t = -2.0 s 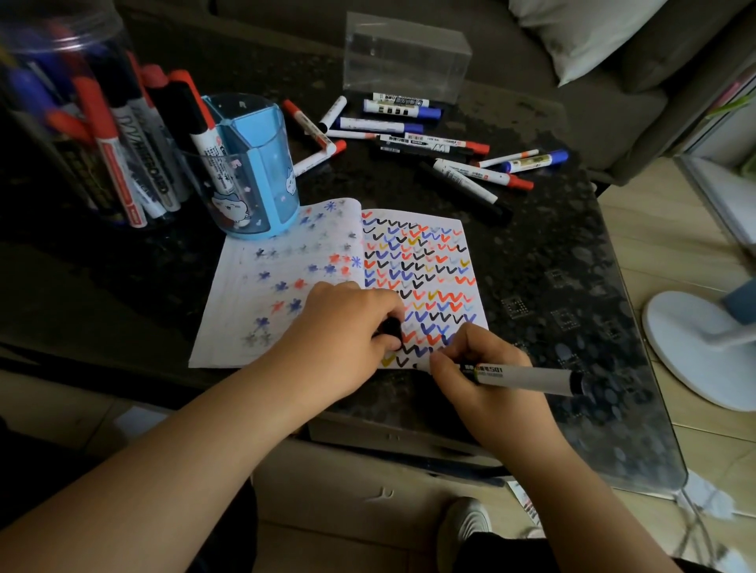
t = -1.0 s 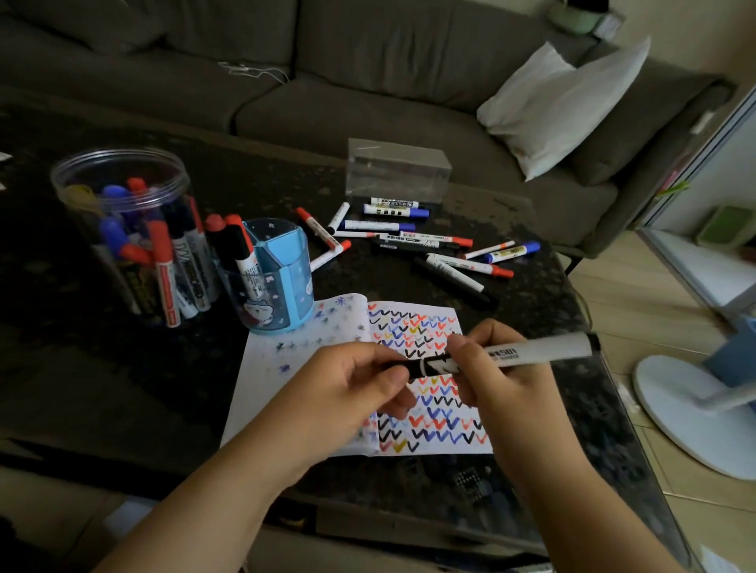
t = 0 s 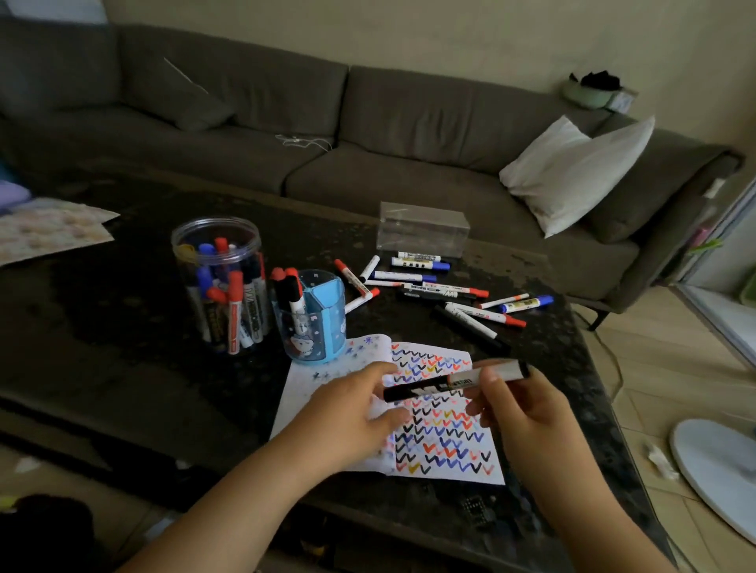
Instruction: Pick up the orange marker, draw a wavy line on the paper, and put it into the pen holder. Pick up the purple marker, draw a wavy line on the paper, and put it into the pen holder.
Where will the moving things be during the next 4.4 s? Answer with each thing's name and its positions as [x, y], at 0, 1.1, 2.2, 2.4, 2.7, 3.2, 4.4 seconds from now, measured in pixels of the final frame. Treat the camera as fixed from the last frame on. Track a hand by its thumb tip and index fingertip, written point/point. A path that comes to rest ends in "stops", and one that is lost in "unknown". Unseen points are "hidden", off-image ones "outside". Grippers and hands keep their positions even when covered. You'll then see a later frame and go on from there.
plain all-black marker: [463, 330] [463, 330] [463, 330] [454, 330] [462, 374] [469, 437] [495, 457]
left hand: [411, 399]/[406, 357] outside [435, 357]/[435, 347] [429, 354]/[430, 346] [435, 346]/[448, 352] [454, 372]/[480, 387] [424, 443]/[427, 426]
right hand: [483, 365]/[472, 370] [47, 492]/[44, 484] [474, 334]/[478, 322] [467, 336]/[473, 328] [464, 388]/[449, 400] [459, 401]/[436, 418] [466, 430]/[442, 448]

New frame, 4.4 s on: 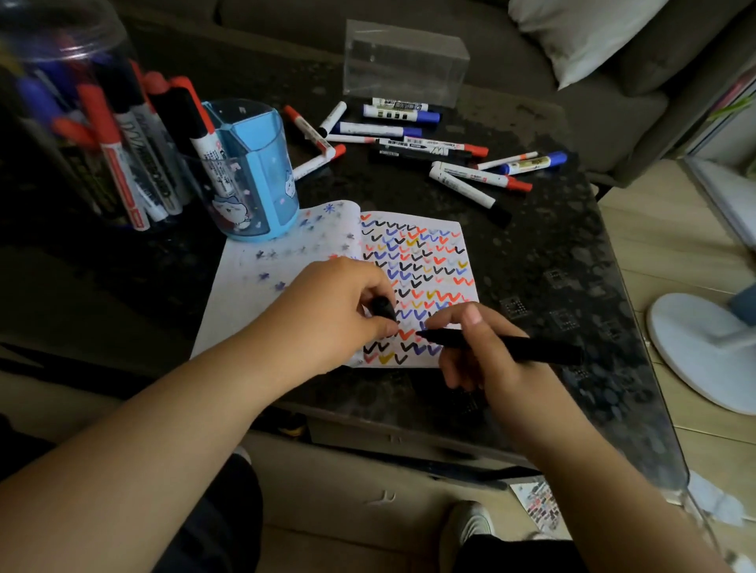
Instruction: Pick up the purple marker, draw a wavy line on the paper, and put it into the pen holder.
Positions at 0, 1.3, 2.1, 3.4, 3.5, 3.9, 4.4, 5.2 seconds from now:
plain all-black marker: [502, 346] [512, 337] [519, 284] outside outside hidden hidden hidden
left hand: [400, 329]/[405, 308] [411, 296]/[410, 289] [433, 303]/[443, 328] outside unknown
right hand: [457, 312]/[424, 335] [440, 322]/[454, 331] [496, 256]/[504, 296] outside outside outside [397, 253]/[391, 244] [484, 200]/[487, 202]

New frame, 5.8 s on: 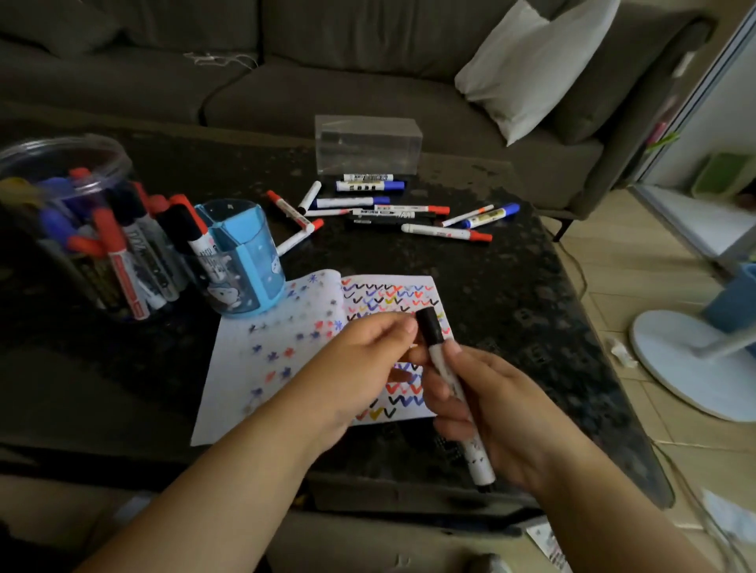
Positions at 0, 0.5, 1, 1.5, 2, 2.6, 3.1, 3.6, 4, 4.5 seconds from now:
white marker with black cap and small print: [456, 398] [439, 391] [459, 417] [484, 378] [472, 396] [476, 396] [510, 338] [472, 327] [475, 324] [477, 340]
left hand: [419, 317]/[438, 332] [418, 310]/[436, 330] [396, 338]/[394, 336] [389, 392]/[396, 375] [386, 385]/[390, 370] [385, 383]/[389, 366] [379, 344]/[392, 333] [395, 351]/[412, 344] [414, 349]/[430, 358] [420, 363]/[437, 361]
right hand: [441, 340]/[407, 360] [421, 328]/[406, 365] [436, 381]/[425, 350] [449, 353]/[412, 379] [411, 394]/[423, 410] [415, 396]/[431, 411] [478, 319]/[463, 339] [442, 318]/[449, 337] [460, 304]/[446, 337] [457, 321]/[447, 347]

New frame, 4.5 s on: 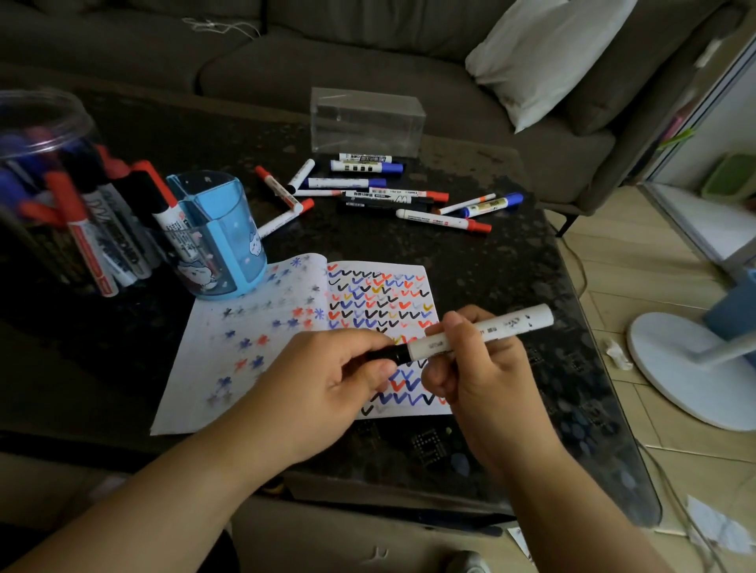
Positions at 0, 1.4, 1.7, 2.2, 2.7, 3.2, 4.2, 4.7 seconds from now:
white marker with orange-red cap: [443, 221] [443, 221] [443, 221] [443, 221] [442, 221] [420, 265] [375, 306] [379, 297]
right hand: [443, 315]/[430, 343] outside outside [423, 272]/[422, 260] [465, 230]/[466, 207] [416, 275]/[418, 282] [334, 387]/[341, 319] [340, 362]/[343, 325]

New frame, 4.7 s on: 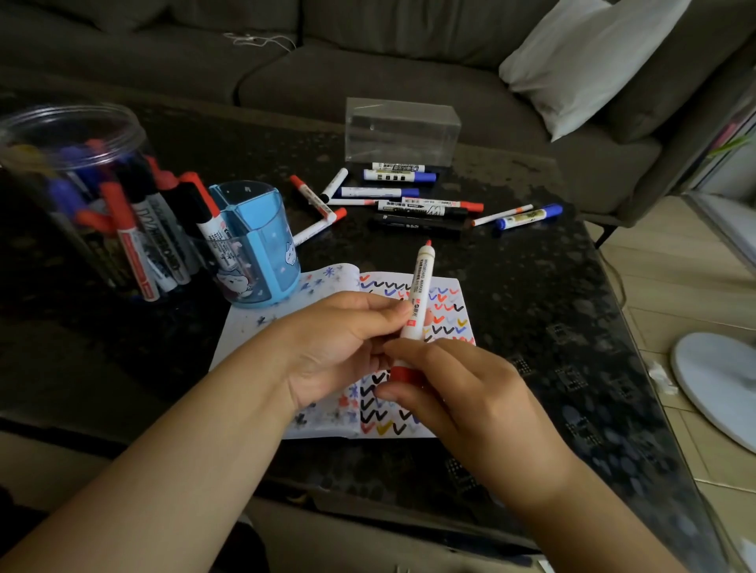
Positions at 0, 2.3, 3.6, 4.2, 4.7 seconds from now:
white marker with orange-red cap: [416, 313] [529, 429] [411, 289] [230, 182] [225, 223]
left hand: [417, 313]/[432, 324] [402, 388]/[424, 379] [339, 254]/[372, 258] [235, 255]/[223, 232] [286, 267]/[283, 261]
right hand: [378, 382]/[381, 342] [428, 389]/[441, 383] [389, 310]/[387, 290] [220, 193]/[233, 207] [340, 253]/[340, 234]

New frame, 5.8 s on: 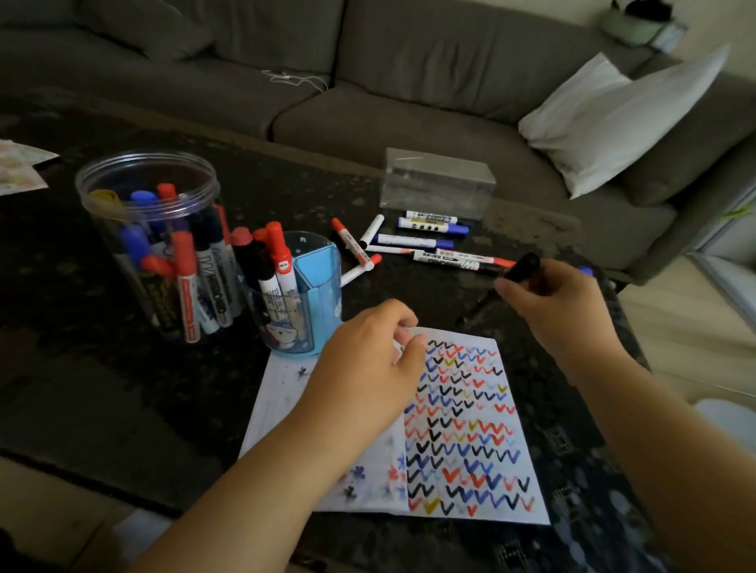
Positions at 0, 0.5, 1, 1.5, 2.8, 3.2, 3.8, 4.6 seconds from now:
black marker with white print: [499, 289] [547, 500] [546, 492] [563, 511] [579, 528] [584, 527] [665, 464] [592, 413]
left hand: [425, 326]/[424, 314] [499, 382]/[525, 421] [517, 376]/[543, 415] [462, 350]/[469, 362] [472, 470]/[469, 446] [474, 469]/[474, 445] [462, 391]/[475, 387] [481, 423]/[498, 426]
right hand: [496, 278]/[503, 275] [534, 408]/[490, 442] [530, 389]/[511, 438] [533, 441]/[504, 465] [491, 507]/[509, 518] [496, 504]/[515, 519] [573, 413]/[584, 445] [533, 371]/[561, 423]

